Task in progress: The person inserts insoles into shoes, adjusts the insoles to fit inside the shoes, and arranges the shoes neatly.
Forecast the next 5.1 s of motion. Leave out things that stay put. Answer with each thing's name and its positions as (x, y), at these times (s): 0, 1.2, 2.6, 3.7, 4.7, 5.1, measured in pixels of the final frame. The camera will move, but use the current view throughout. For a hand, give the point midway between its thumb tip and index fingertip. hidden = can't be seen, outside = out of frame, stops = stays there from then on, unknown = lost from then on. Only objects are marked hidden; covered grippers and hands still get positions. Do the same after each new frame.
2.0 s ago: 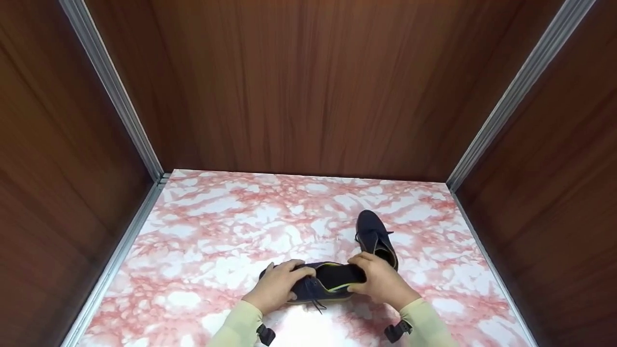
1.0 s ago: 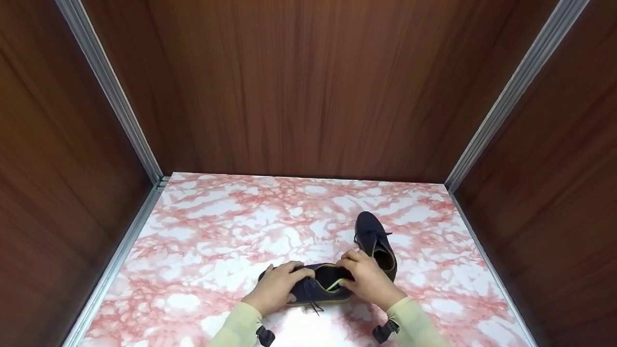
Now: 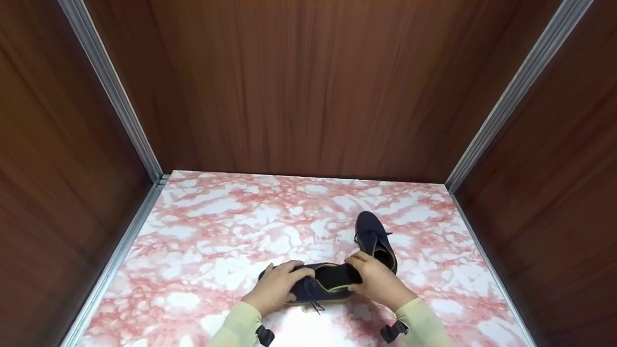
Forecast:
right hand: (351, 270) (338, 272) (345, 271) (348, 271) (341, 271) (341, 271)

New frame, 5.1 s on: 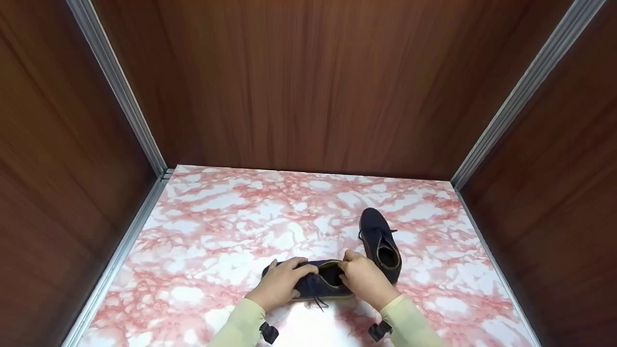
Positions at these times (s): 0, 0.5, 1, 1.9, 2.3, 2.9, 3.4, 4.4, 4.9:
right hand: (345, 268) (347, 268) (349, 270) (343, 279) (340, 280) (338, 282) (334, 277) (342, 281) (340, 279)

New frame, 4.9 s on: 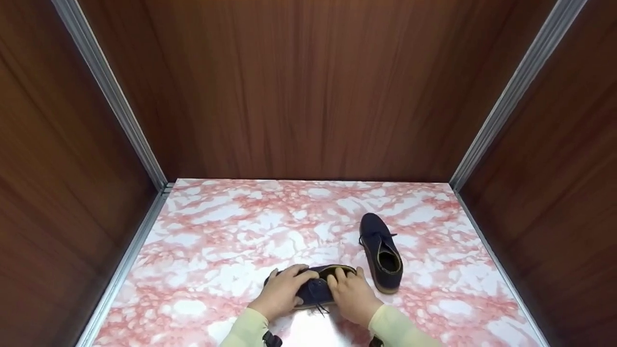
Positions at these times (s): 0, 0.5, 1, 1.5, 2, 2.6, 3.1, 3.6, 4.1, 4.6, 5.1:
left hand: (317, 284) (316, 282) (317, 284) (317, 284) (316, 270) (320, 270) (321, 263) (316, 263) (313, 263) (317, 267) (319, 262)
right hand: (342, 286) (345, 285) (346, 287) (342, 286) (337, 290) (330, 271) (332, 267) (332, 269) (328, 268) (324, 264) (326, 269)

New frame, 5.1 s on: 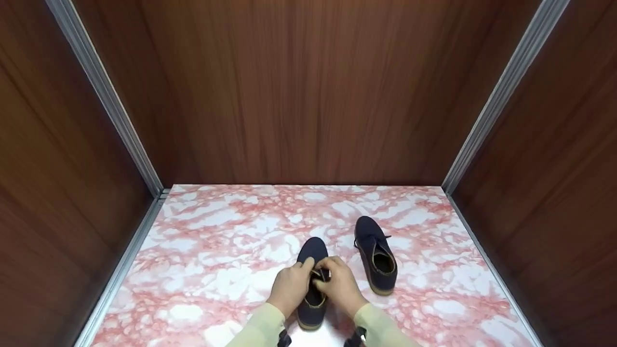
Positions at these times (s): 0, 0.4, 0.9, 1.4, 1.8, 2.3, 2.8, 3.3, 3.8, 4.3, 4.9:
navy lace-up shoe: (313, 281) (312, 281) (313, 282) (314, 282) (313, 281) (313, 282) (313, 279) (299, 271) (293, 270) stops
navy lace-up shoe: (376, 254) (376, 254) (376, 254) (376, 254) (376, 254) (376, 254) (376, 254) (376, 254) (376, 254) (373, 254) (340, 269)
left hand: (315, 264) (308, 264) (314, 270) (316, 264) (309, 264) (309, 272) (314, 284) (305, 282) (291, 278) (283, 262) (336, 270)
right hand: (322, 271) (324, 273) (320, 262) (323, 269) (326, 271) (327, 273) (320, 280) (308, 281) (334, 254) (388, 253) (351, 270)

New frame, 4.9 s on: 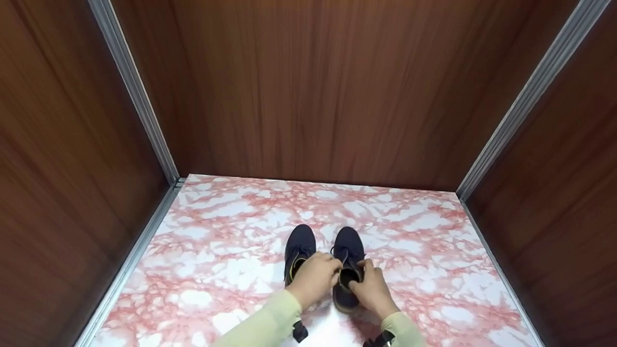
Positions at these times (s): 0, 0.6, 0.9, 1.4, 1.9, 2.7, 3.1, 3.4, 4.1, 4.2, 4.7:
left hand: (345, 268) (354, 259) (356, 259) (355, 258) (347, 254) (354, 258) (347, 253) (349, 251) (348, 255) (342, 254) unknown
right hand: (360, 270) (359, 270) (363, 270) (362, 264) (354, 258) (358, 263) (361, 269) (356, 259) stops

